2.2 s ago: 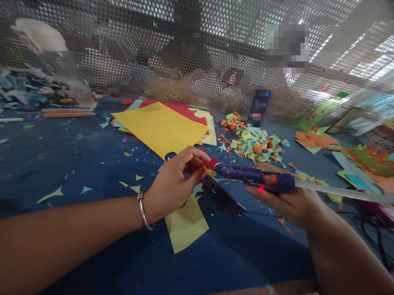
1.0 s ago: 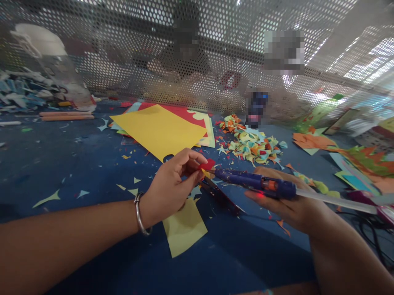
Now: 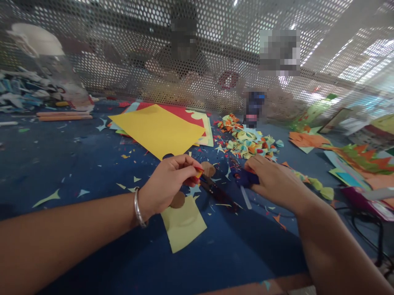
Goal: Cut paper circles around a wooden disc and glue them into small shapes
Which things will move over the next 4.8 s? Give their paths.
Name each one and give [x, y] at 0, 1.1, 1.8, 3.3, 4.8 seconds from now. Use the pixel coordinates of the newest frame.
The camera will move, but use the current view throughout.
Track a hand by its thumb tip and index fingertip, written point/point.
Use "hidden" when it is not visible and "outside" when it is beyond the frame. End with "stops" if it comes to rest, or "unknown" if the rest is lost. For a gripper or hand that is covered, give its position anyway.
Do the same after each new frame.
blue hot glue gun: [241, 175] [237, 186] stops
red and yellow folded paper shape: [198, 173] [207, 182] [209, 178] [212, 183] [211, 188]
left hand: [199, 170]/[200, 171] [206, 184]/[212, 181] [212, 180]/[210, 180] [219, 180]/[211, 175] [215, 189]/[210, 182]
right hand: [254, 181]/[249, 175] [219, 183]/[218, 187] [218, 183]/[217, 187] [217, 188]/[216, 191] [217, 191]/[216, 195]

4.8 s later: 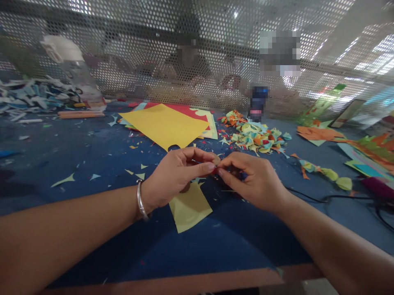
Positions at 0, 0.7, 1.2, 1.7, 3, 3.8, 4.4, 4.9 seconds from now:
red and yellow folded paper shape: [215, 168] [211, 171] [214, 169] [217, 171] [214, 176] [211, 179] [206, 170] [206, 169]
left hand: [218, 165]/[214, 162] [214, 183]/[224, 155] [216, 162]/[210, 156] [221, 173]/[215, 161] [217, 176]/[214, 169] [214, 189]/[217, 166] [206, 164]/[203, 156] [203, 165]/[203, 156]
right hand: [221, 171]/[220, 176] [226, 172]/[226, 177] [224, 170]/[225, 176] [226, 169]/[226, 175] [221, 179]/[220, 179] [219, 180]/[218, 182] [246, 164]/[247, 160] [257, 177]/[249, 168]

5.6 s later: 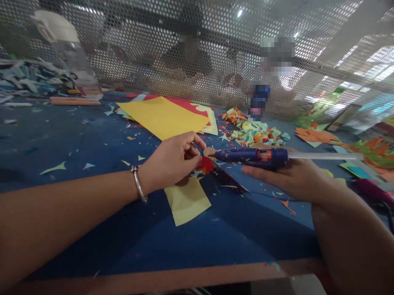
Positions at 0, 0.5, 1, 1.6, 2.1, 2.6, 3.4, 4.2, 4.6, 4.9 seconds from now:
blue hot glue gun: [257, 157] [252, 165] [251, 165] [251, 166] [253, 162] [253, 159] [241, 166] stops
red and yellow folded paper shape: [206, 166] [206, 166] [206, 166] [206, 166] [206, 165] [208, 154] [219, 157] [214, 159] [214, 159] [217, 157]
left hand: [200, 160]/[203, 152] [200, 160]/[204, 152] [201, 160]/[205, 153] [201, 160]/[205, 153] [201, 159]/[205, 153] [203, 154]/[204, 152] [218, 157]/[209, 161] [220, 163]/[209, 165] [219, 165]/[212, 165] [199, 146]/[196, 149]
right hand: [244, 170]/[239, 168] [240, 176]/[245, 176] [239, 176]/[244, 176] [240, 175]/[244, 178] [242, 169]/[246, 172] [260, 167]/[258, 162] [226, 162]/[225, 166] [220, 166]/[221, 174] [221, 162]/[223, 172] [224, 162]/[224, 168]

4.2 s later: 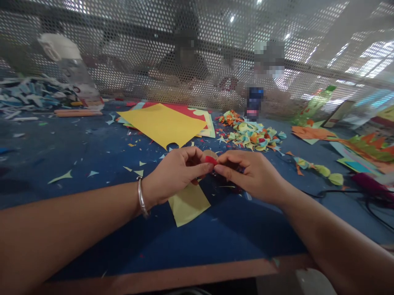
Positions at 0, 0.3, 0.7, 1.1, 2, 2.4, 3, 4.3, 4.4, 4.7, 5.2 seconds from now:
red and yellow folded paper shape: [211, 161] [210, 162] [213, 159] [208, 174] [205, 180] stops
small pale yellow paper sheet: [188, 203] [188, 203] [188, 203] [188, 203] [191, 176] [196, 171] [202, 169] [193, 152] stops
dark metal scissors: [227, 182] [227, 182] [227, 182] [227, 182] [221, 172] [218, 162] [217, 146] [217, 141] [217, 143] stops
left hand: [216, 165]/[206, 167] [215, 167]/[209, 167] [196, 150]/[193, 152] [190, 193]/[186, 179] [207, 169]/[202, 169] [209, 162]/[201, 164] [211, 153]/[202, 160] [201, 142]/[191, 147] stops
right hand: [216, 168]/[217, 175] [217, 164]/[219, 173] [220, 163]/[221, 169] [212, 177]/[220, 184] [219, 179]/[224, 180] [220, 171]/[227, 171] [212, 159]/[216, 164] [218, 151]/[220, 159] [218, 153]/[220, 162] [218, 154]/[221, 164] [219, 153]/[223, 165]

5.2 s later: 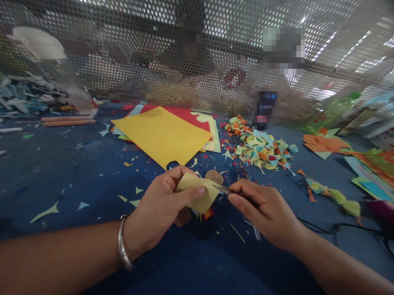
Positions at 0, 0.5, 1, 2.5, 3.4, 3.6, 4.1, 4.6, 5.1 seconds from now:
small pale yellow paper sheet: [198, 192] [198, 192] [198, 195] [201, 204] [203, 208] [204, 208] [205, 212] [205, 209] [206, 212]
left hand: [210, 185]/[195, 184] [210, 188]/[196, 186] [212, 191]/[197, 188] [217, 199]/[199, 193] [221, 202]/[202, 195] [221, 203]/[203, 196] [222, 204]/[201, 195] [218, 196]/[203, 199] [217, 198]/[208, 201]
right hand: [229, 195]/[231, 205] [228, 196]/[233, 207] [227, 197]/[233, 209] [227, 200]/[235, 213] [226, 202]/[232, 213] stops

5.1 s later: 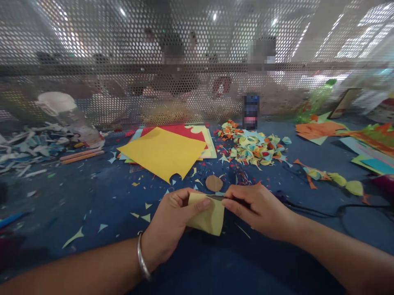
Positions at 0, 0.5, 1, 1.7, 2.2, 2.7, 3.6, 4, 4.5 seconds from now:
small pale yellow paper sheet: [206, 214] [207, 215] [208, 215] [209, 219] [209, 221] [211, 217] [213, 225] [214, 227] [215, 228]
left hand: [213, 200]/[207, 204] [214, 199]/[209, 204] [213, 200]/[209, 206] [214, 202]/[209, 209] [215, 204]/[210, 210] [213, 202]/[211, 210] [216, 203]/[211, 213] [217, 206]/[211, 215] [218, 208]/[213, 216]

